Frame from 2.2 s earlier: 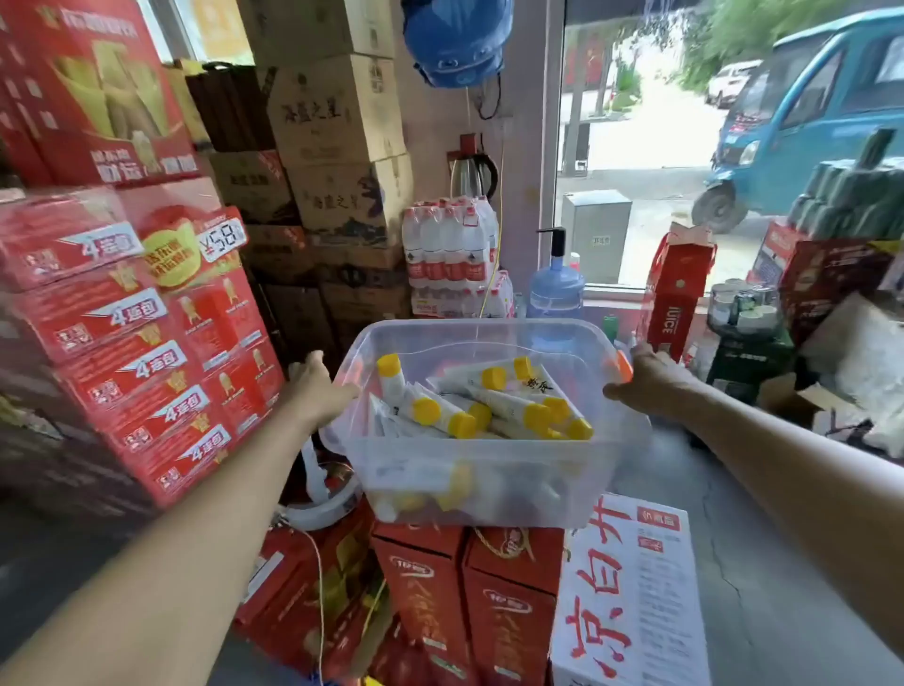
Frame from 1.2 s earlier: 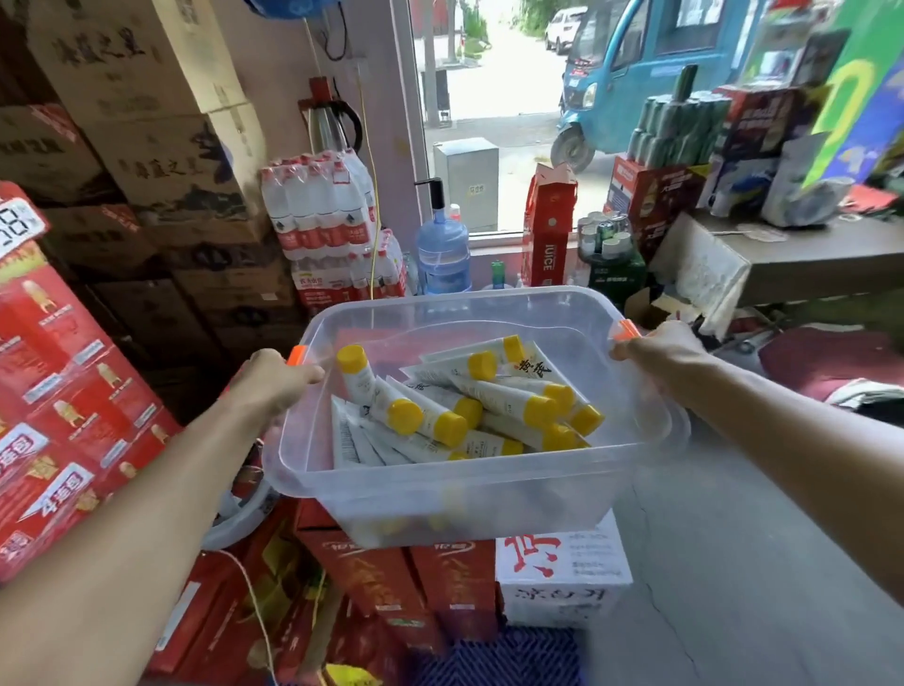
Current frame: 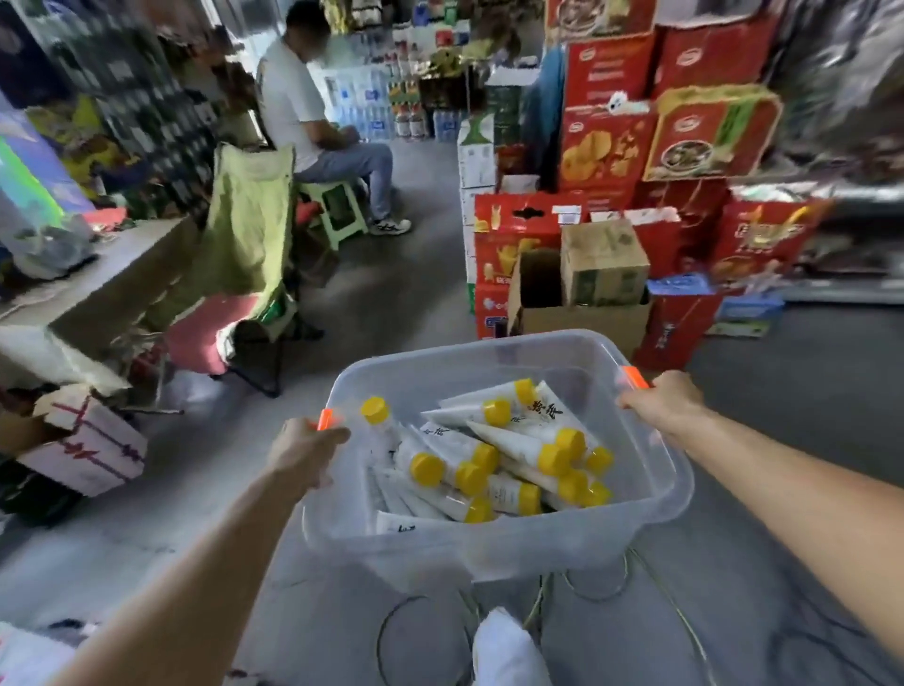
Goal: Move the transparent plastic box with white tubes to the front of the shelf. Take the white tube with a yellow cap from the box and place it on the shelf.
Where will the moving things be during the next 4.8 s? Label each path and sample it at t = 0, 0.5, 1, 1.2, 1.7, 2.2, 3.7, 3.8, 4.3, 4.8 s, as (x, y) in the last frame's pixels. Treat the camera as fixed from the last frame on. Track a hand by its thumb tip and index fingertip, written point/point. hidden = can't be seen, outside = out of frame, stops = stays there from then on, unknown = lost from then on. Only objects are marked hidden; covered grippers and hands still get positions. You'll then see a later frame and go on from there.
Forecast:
transparent plastic box with orange latches: (494, 460) (672, 373) (821, 323) (891, 298) outside outside outside outside outside outside
left hand: (347, 437)/(333, 451) (553, 309)/(537, 313) (742, 237)/(711, 251) (790, 222)/(769, 230) outside/(898, 175) outside outside outside outside outside
right hand: (618, 395)/(642, 407) (817, 351)/(842, 380) outside outside outside outside outside outside outside outside

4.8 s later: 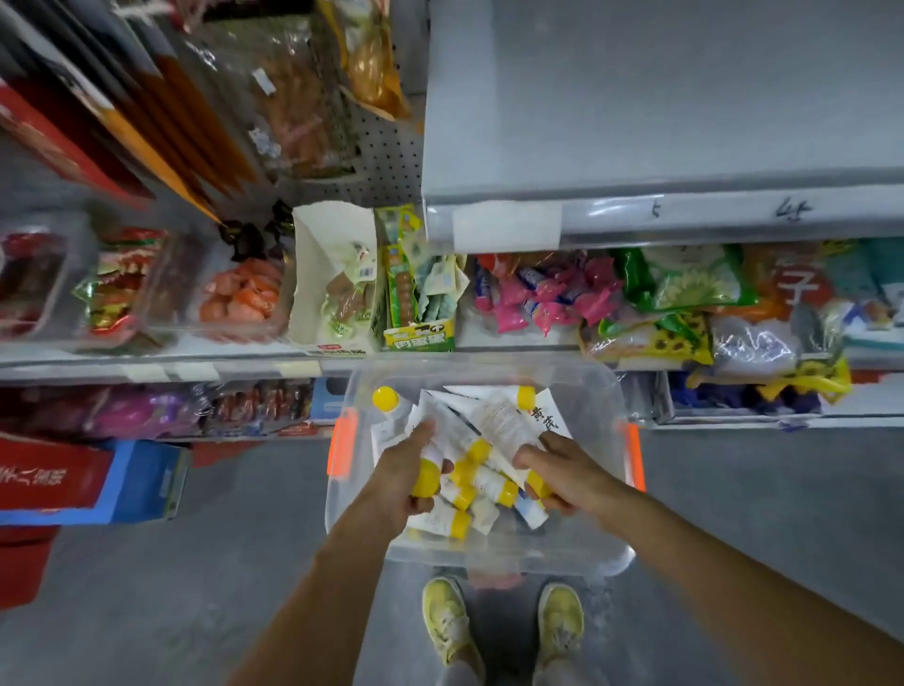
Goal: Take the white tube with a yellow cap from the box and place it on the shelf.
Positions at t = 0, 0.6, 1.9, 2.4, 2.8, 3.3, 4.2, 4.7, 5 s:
white tube with yellow cap: (511, 438) (605, 331) hidden hidden hidden hidden hidden hidden hidden
white tube with yellow cap: (427, 450) (462, 359) hidden hidden hidden hidden outside stops
left hand: (427, 424)/(444, 448) (500, 369)/(497, 380) unknown
right hand: (516, 459)/(524, 462) (585, 372)/(571, 337) unknown

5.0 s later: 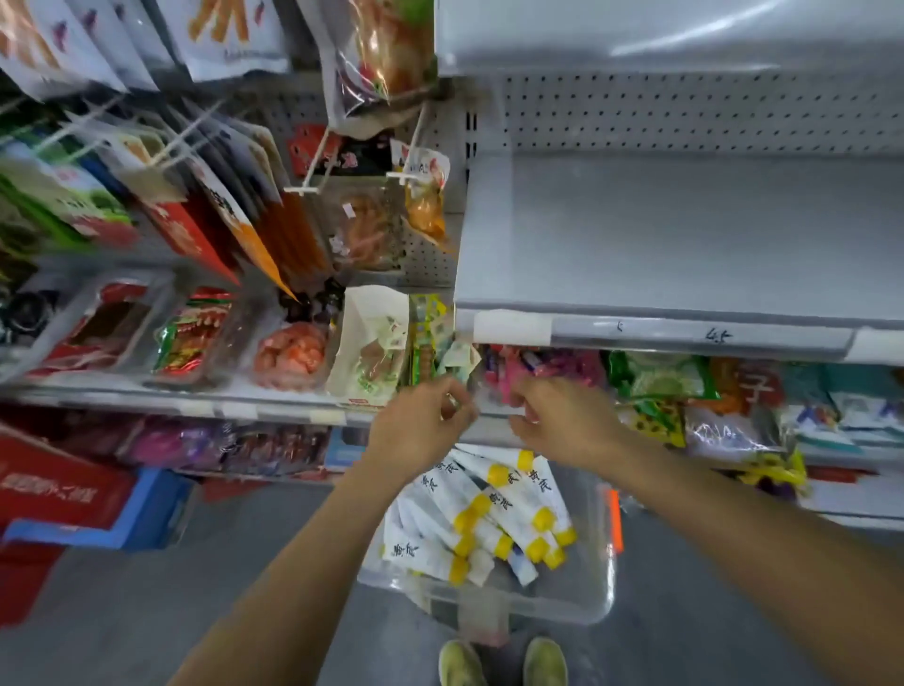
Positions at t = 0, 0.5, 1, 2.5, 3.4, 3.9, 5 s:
white tube with yellow cap: hidden hidden (484, 472) outside outside outside outside
white tube with yellow cap: hidden hidden (449, 482) outside outside outside outside
left hand: (478, 406)/(473, 407) (460, 485)/(421, 489) (474, 499)/(460, 509) outside outside outside outside
right hand: (512, 411)/(513, 402) (487, 478)/(492, 456) (483, 485)/(506, 478) (594, 11)/outside outside outside outside

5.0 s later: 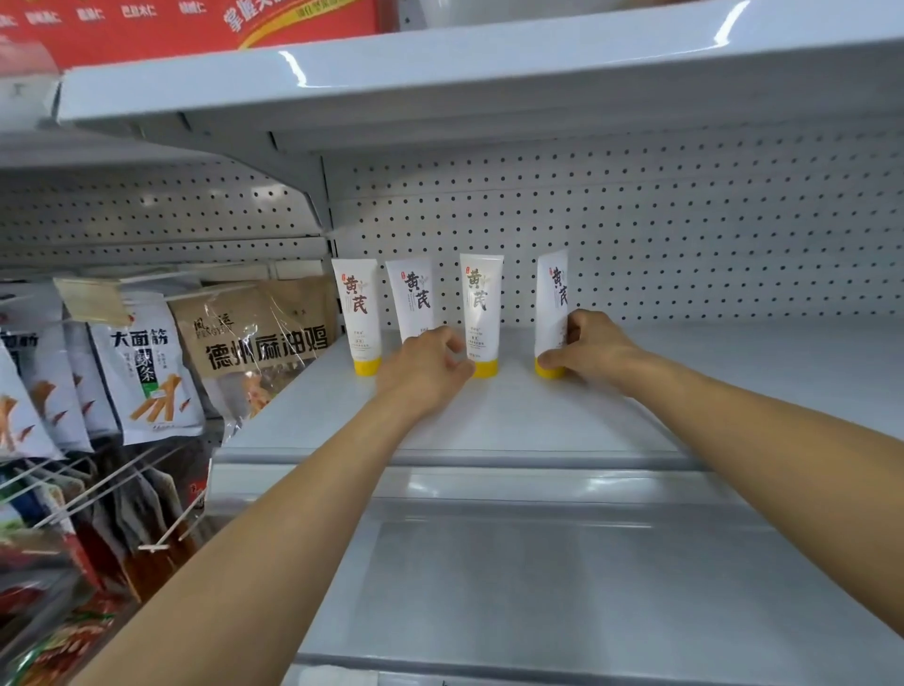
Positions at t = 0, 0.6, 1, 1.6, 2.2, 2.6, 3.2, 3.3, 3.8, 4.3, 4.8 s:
white tube with yellow cap: hidden hidden hidden hidden outside outside outside outside (522, 345) (631, 308) (619, 310)
white tube with yellow cap: hidden hidden hidden hidden outside outside outside outside (381, 395) (492, 328) (507, 320)
left hand: (468, 356)/(461, 344) (457, 383)/(443, 367) (334, 585)/(325, 560) outside outside outside outside (182, 670)/(189, 631) (412, 390)/(381, 379) (520, 339)/(480, 319) (533, 332)/(494, 310)
right hand: (539, 363)/(551, 337) (557, 359)/(571, 338) (411, 540)/(405, 522) outside outside outside outside outside/(293, 678) (517, 423)/(526, 373) (612, 361)/(623, 312) (603, 354)/(615, 312)

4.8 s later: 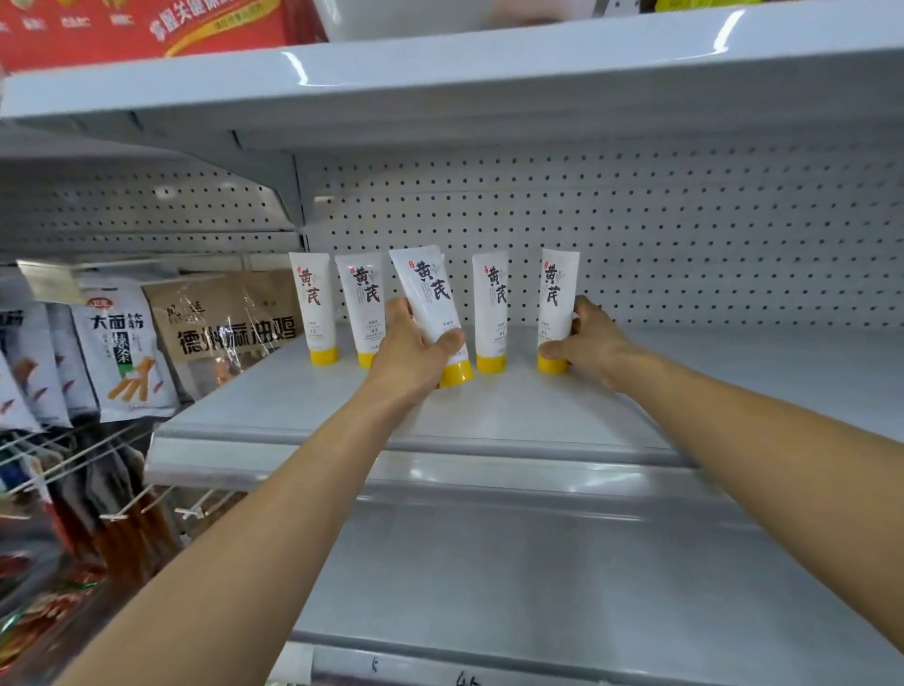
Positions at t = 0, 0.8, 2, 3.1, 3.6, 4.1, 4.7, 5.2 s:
white tube with yellow cap: (434, 314) (567, 311) (621, 314) stops
white tube with yellow cap: hidden hidden hidden hidden outside outside outside (239, 503)
white tube with yellow cap: hidden hidden hidden hidden outside outside outside (159, 496)
left hand: (460, 326)/(426, 304) (545, 321)/(526, 320) (471, 362)/(460, 345) outside outside outside outside (191, 532)/(201, 480)
right hand: (540, 352)/(558, 313) (559, 361)/(577, 332) (619, 364)/(625, 352) outside outside outside outside (231, 561)/(256, 510)

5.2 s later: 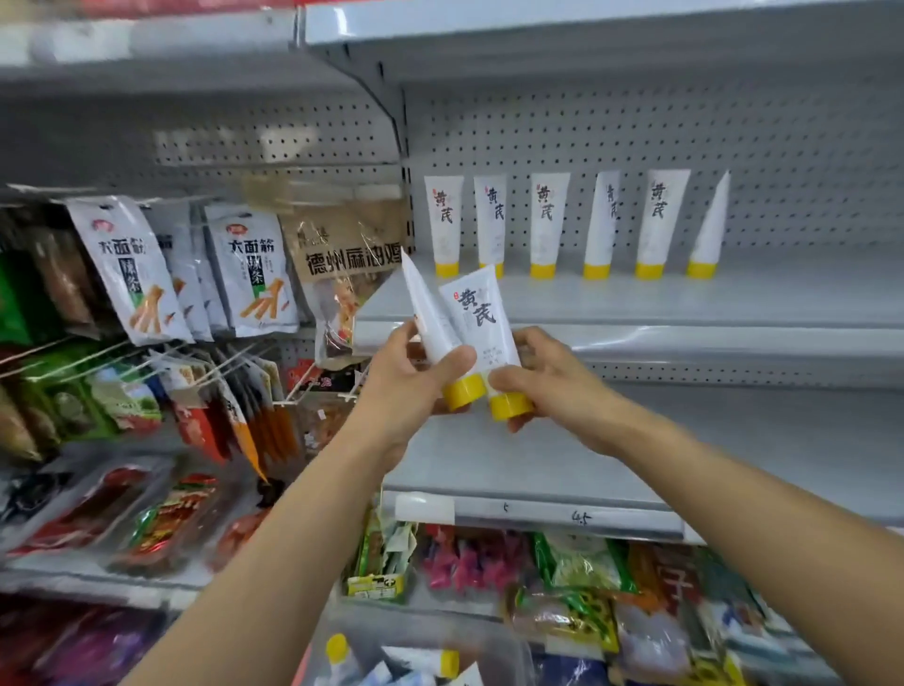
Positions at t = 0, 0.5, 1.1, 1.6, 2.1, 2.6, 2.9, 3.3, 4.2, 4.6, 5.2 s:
white tube with yellow cap: (486, 339) (467, 225) (441, 234) (440, 230) (440, 230) (440, 230) (440, 230) (440, 230) hidden hidden hidden
white tube with yellow cap: (441, 330) (389, 240) (378, 231) (400, 228) (484, 224) (496, 232) (496, 234) (495, 228) hidden hidden hidden
white tube with yellow cap: hidden hidden hidden hidden hidden hidden hidden hidden outside outside (383, 685)
white tube with yellow cap: hidden hidden hidden hidden hidden hidden hidden hidden outside outside (445, 663)
left hand: (470, 351)/(453, 327) (434, 262)/(386, 238) (417, 251)/(372, 228) (445, 234)/(391, 231) (458, 242)/(440, 238) (443, 260)/(430, 256) (442, 265)/(432, 260) (425, 284)/(415, 274) outside outside (410, 642)/(405, 673)
right hand: (490, 375)/(491, 348) (448, 270)/(461, 239) (427, 273)/(445, 242) (412, 293)/(425, 264) (473, 266)/(483, 245) (488, 271)/(490, 252) (488, 270)/(492, 250) (521, 278)/(516, 256) outside outside (424, 675)/(431, 658)

